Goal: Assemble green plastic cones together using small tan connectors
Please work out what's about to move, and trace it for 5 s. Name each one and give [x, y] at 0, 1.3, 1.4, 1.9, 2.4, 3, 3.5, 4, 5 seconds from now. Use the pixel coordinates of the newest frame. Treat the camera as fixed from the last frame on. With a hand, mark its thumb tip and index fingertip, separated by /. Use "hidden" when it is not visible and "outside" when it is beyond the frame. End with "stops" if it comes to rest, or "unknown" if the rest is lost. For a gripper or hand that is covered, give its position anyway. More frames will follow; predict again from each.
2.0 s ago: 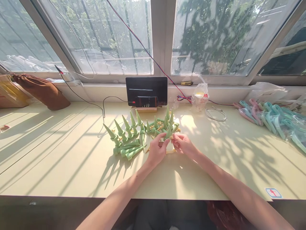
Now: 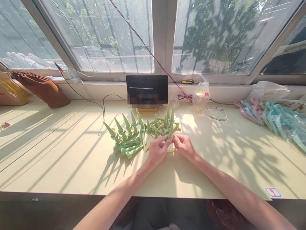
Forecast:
green plastic cone: [170, 133] [170, 131] [170, 131] [170, 135] [170, 141] [170, 136] [170, 136] [169, 142] [168, 143]
left hand: [171, 140]/[171, 136] [170, 138]/[170, 136] [170, 138]/[170, 136] [169, 140]/[169, 135] [170, 142]/[169, 145] [168, 139]/[170, 142] [168, 140]/[170, 143] [167, 138]/[168, 137] [167, 138]/[168, 141]
right hand: [173, 135]/[175, 145] [172, 138]/[176, 145] [172, 137]/[175, 145] [178, 130]/[177, 138] [176, 132]/[177, 138] [176, 136]/[173, 135] [175, 137]/[174, 139] [172, 137]/[170, 139] [171, 138]/[170, 138]

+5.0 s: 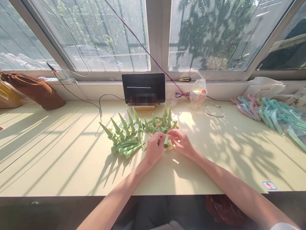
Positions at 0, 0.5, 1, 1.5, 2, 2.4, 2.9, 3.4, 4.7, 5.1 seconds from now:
green plastic cone: [166, 141] [164, 143] [167, 141] [166, 134] [164, 128] stops
left hand: [164, 136]/[166, 140] [168, 140]/[167, 143] [169, 143]/[169, 142] [167, 140]/[166, 134] [164, 136]/[162, 132] [164, 135]/[161, 132] [165, 135]/[162, 132] [167, 137]/[166, 131] stops
right hand: [169, 136]/[168, 136] [175, 129]/[174, 132] [175, 129]/[174, 132] [177, 128]/[176, 130] [176, 131]/[176, 135] [175, 132]/[175, 135] [174, 132]/[174, 135] [173, 133]/[172, 133] [172, 134]/[171, 134] [172, 133]/[172, 137]

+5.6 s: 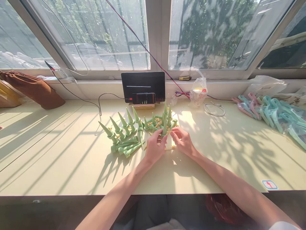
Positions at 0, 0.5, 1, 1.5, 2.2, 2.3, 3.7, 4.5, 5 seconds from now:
left hand: [168, 136]/[165, 131] [168, 136]/[166, 132] [168, 136]/[166, 131] [168, 136]/[167, 132] [169, 137]/[168, 133] [169, 137]/[167, 133] [170, 136]/[169, 136] [171, 138]/[172, 136] [170, 136]/[169, 137]
right hand: [171, 133]/[171, 135] [171, 133]/[172, 139] [170, 134]/[170, 135] [171, 133]/[171, 136] [172, 132]/[174, 141] [171, 132]/[172, 138] [171, 135]/[172, 137] [171, 133]/[175, 143] [170, 136]/[170, 139]

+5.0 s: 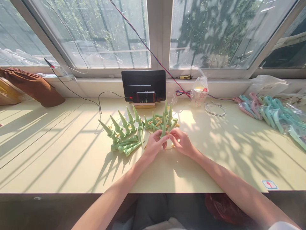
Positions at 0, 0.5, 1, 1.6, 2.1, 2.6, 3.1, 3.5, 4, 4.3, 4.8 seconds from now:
right hand: [169, 135]/[170, 138] [171, 134]/[175, 143] [169, 134]/[170, 140] [170, 135]/[173, 143] [170, 133]/[176, 144] [170, 135]/[171, 143] [169, 136]/[167, 145] [170, 133]/[175, 147] [170, 132]/[176, 143] [169, 135]/[171, 143] [169, 135]/[168, 145]

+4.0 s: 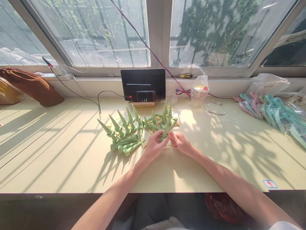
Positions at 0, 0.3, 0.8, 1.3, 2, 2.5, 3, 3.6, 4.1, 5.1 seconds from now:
left hand: [171, 137]/[170, 136] [171, 136]/[170, 136] [171, 136]/[170, 137] [171, 136]/[170, 137] [172, 137]/[170, 129] [171, 137]/[168, 129] [168, 136]/[168, 134] [168, 137]/[169, 135] [173, 144]/[172, 150] [155, 130]/[152, 132]
right hand: [170, 132]/[176, 143] [169, 134]/[171, 142] [169, 134]/[168, 145] [169, 133]/[172, 146] [174, 129]/[177, 140] [171, 131]/[171, 134] [173, 129]/[173, 133] [172, 129]/[174, 131] [173, 129]/[175, 130] [166, 142]/[169, 145]

